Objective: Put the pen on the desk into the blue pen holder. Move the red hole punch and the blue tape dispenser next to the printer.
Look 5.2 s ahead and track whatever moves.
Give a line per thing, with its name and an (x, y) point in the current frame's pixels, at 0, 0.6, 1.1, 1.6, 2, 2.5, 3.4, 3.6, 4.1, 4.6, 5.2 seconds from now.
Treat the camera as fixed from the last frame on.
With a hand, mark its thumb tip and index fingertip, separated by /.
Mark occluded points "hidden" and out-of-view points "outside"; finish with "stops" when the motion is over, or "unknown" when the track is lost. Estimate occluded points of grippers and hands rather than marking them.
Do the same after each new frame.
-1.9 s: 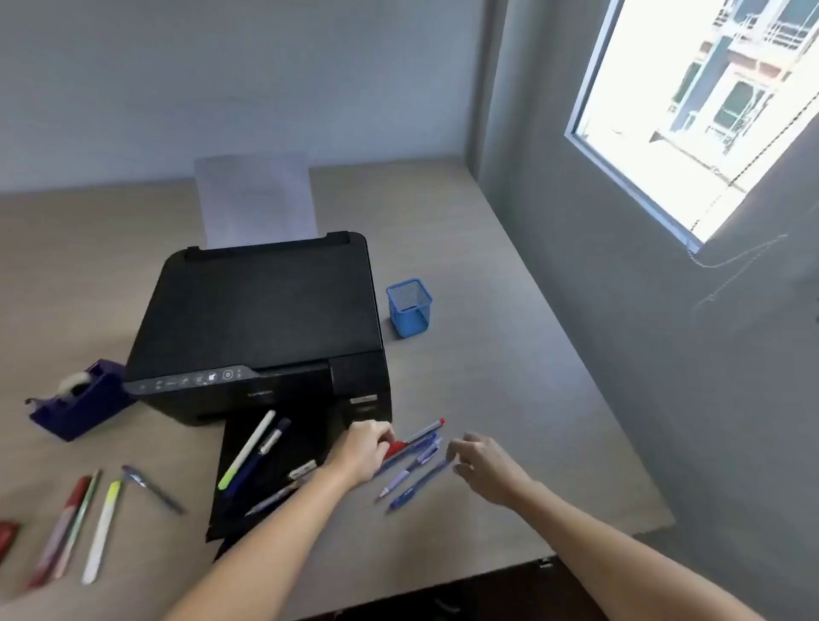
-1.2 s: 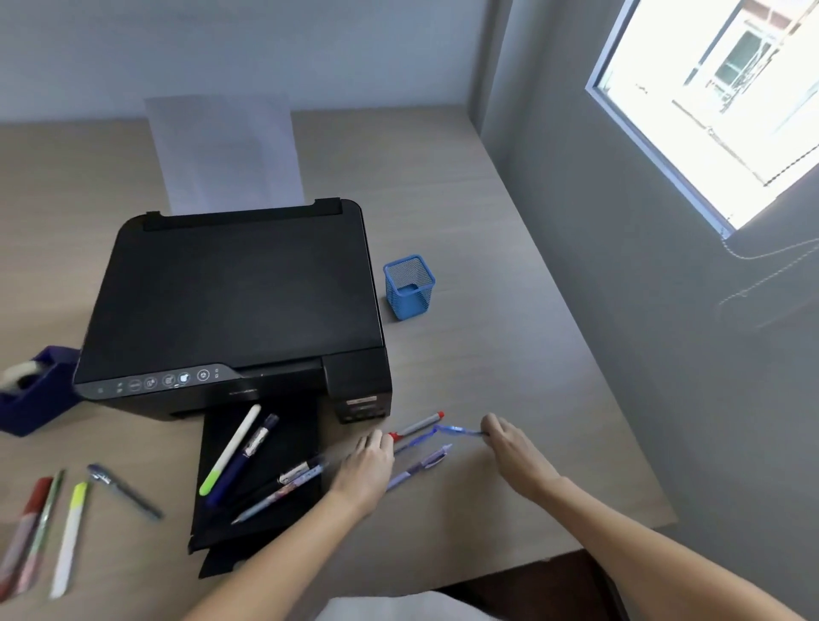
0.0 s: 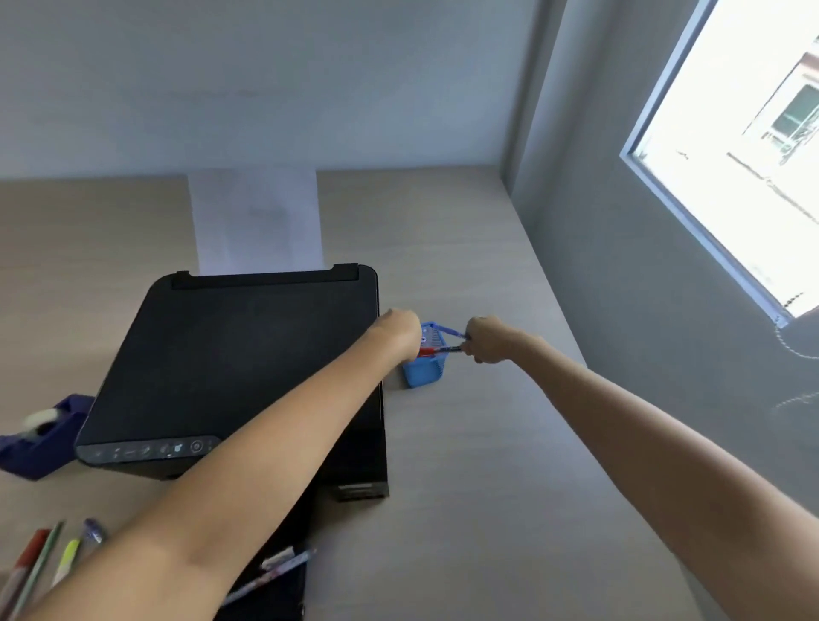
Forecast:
blue ballpoint pen: (449, 332) (435, 346) (427, 354) hidden hidden hidden hidden hidden hidden hidden hidden
white highlighter with green cap: (219, 519) (219, 519) (219, 519) (231, 495) (237, 492) (216, 507) (295, 361) (378, 316) (394, 321) (406, 325) (406, 325)
dark blue marker: (232, 528) (232, 528) (232, 528) (232, 528) (247, 509) (220, 514) (300, 376) (384, 330) (416, 346) stops
black marker: (274, 560) (274, 560) (274, 560) (274, 560) (274, 560) (256, 535) (441, 388) (452, 342) (437, 347) (437, 341) (437, 341)
patterned light blue pen: (270, 575) (270, 575) (270, 575) (270, 575) (274, 576) (259, 565) (454, 370) (465, 327) (433, 335) hidden hidden
left hand: (402, 352)/(398, 352) (405, 347)/(403, 339) (218, 513)/(218, 524) (209, 524)/(208, 509) (221, 525)/(213, 512) (195, 532)/(187, 536) (280, 381)/(275, 406) (369, 322)/(370, 321) (402, 336)/(404, 329) (389, 282)/(388, 283) outside
right hand: (466, 346)/(474, 349) (449, 339)/(460, 351) (438, 477)/(434, 491) (301, 566)/(289, 553) (293, 579)/(291, 572) (286, 559)/(284, 553) (487, 392)/(480, 383) (490, 335)/(484, 333) (443, 322)/(446, 325) (441, 287)/(433, 297) (42, 417)/(46, 425)

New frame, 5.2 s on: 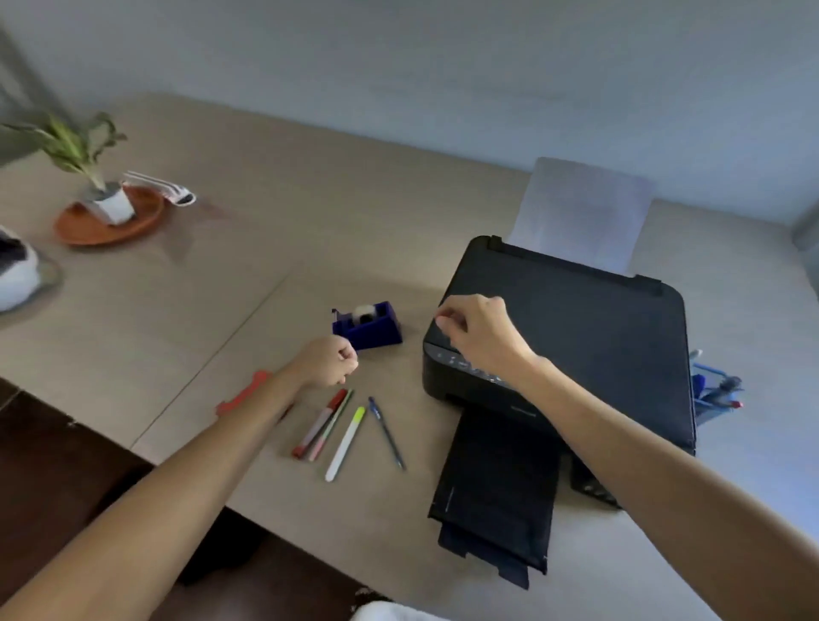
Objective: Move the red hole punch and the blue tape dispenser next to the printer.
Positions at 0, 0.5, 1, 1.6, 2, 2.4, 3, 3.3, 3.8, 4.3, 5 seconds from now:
red marker: (320, 423) (324, 407) (335, 405) (278, 379) (466, 283) (709, 308) (703, 362) (718, 378) stops
thin green and pink pen: (331, 425) (331, 425) (311, 404) (282, 374) (481, 282) (728, 300) (727, 362) hidden hidden hidden hidden
white highlighter with yellow cap: (346, 443) (346, 443) (346, 443) (366, 411) (584, 275) outside hidden hidden hidden (675, 353) (675, 353)
blue-capped gray pen: (386, 433) (372, 420) (394, 416) (352, 385) (595, 275) outside (724, 368) (722, 364) (717, 358) (713, 351) (713, 351)
left hand: (351, 364)/(352, 373) (308, 419)/(303, 414) (308, 420)/(320, 407) (288, 378)/(300, 372) (480, 286)/(490, 284) (732, 325)/(738, 312) (731, 373)/(731, 358) (745, 364)/(737, 368) (702, 349)/(698, 366) (703, 327)/(705, 360) (527, 245)/(537, 265)
right hand: (445, 316)/(438, 322) (378, 418)/(378, 417) (389, 430)/(396, 431) (359, 395)/(362, 401) (576, 276)/(586, 304) outside (727, 347)/(726, 346) (755, 349)/(734, 357) (720, 391)/(701, 390) (731, 378)/(713, 379) (603, 259)/(593, 261)

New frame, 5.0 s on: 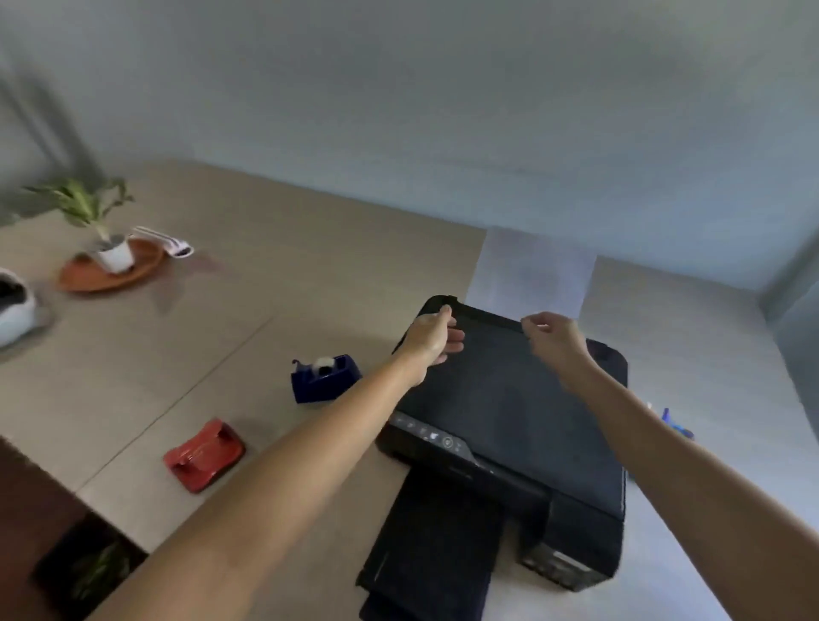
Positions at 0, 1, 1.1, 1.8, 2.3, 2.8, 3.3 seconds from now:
red hole punch: (205, 455) (204, 472) (207, 462) (398, 351) (679, 483) (616, 500) (612, 505)
blue tape dispenser: (325, 379) (299, 386) (300, 385) (506, 299) (800, 431) (721, 494) (684, 484)
left hand: (447, 308)/(461, 326) (200, 431)/(191, 452) (203, 421)/(194, 445) (420, 308)/(401, 336) (751, 467)/(699, 476) (672, 512)/(631, 480) (651, 506)/(625, 474)
right hand: (525, 322)/(518, 324) (301, 396)/(319, 379) (295, 394)/(314, 379) (509, 311)/(543, 303) (802, 438)/outside (719, 500)/(749, 516) (680, 495)/(701, 513)

